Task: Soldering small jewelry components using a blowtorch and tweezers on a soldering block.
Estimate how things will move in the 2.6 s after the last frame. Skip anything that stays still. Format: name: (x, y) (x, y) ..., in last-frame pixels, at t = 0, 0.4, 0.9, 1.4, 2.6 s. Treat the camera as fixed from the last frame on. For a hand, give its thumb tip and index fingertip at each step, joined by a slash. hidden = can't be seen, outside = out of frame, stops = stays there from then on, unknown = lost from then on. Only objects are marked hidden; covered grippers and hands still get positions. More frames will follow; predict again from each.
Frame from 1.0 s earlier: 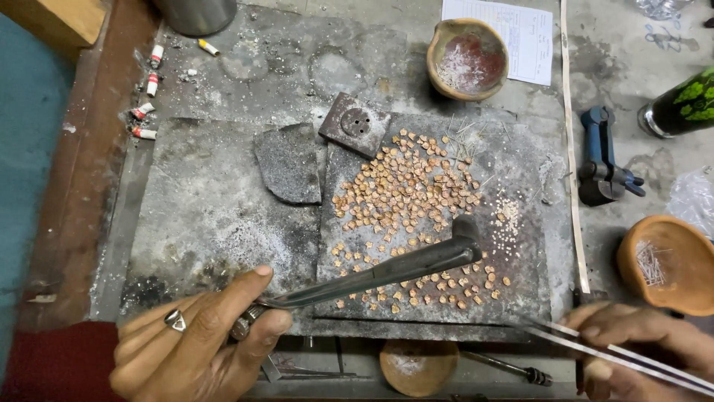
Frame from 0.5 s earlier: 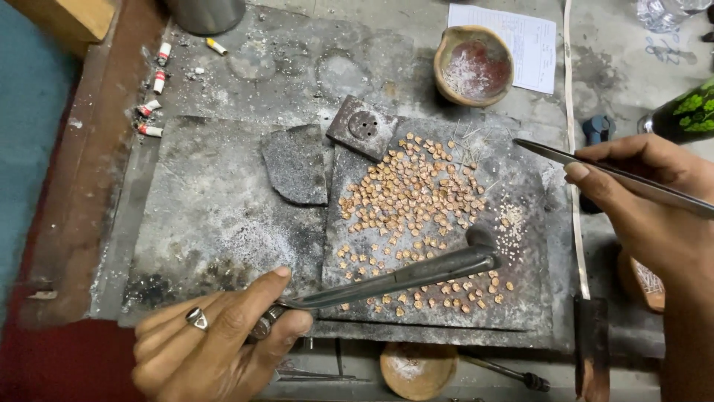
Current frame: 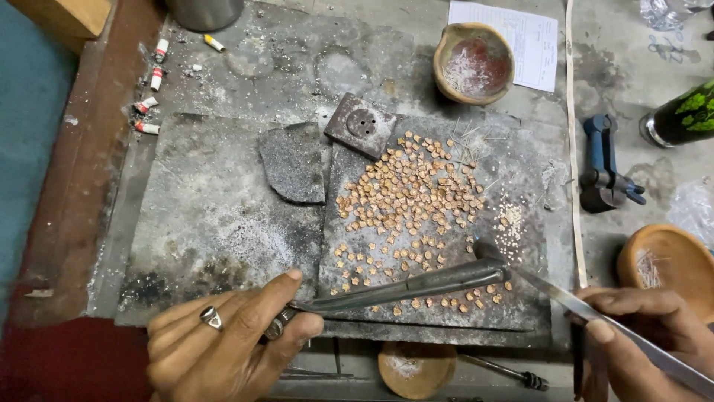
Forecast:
long steel tweezers: (616, 332) (593, 345) (592, 344) (589, 342) (565, 327)
left hand: (316, 318)/(292, 275) (321, 324)/(303, 281) (321, 326)/(302, 282) (315, 324)/(294, 281) (330, 322)/(309, 281)
right hand: (600, 325)/(607, 318) (573, 340)/(582, 336) (549, 328)/(560, 322) (551, 324)/(559, 318) (535, 313)/(547, 311)

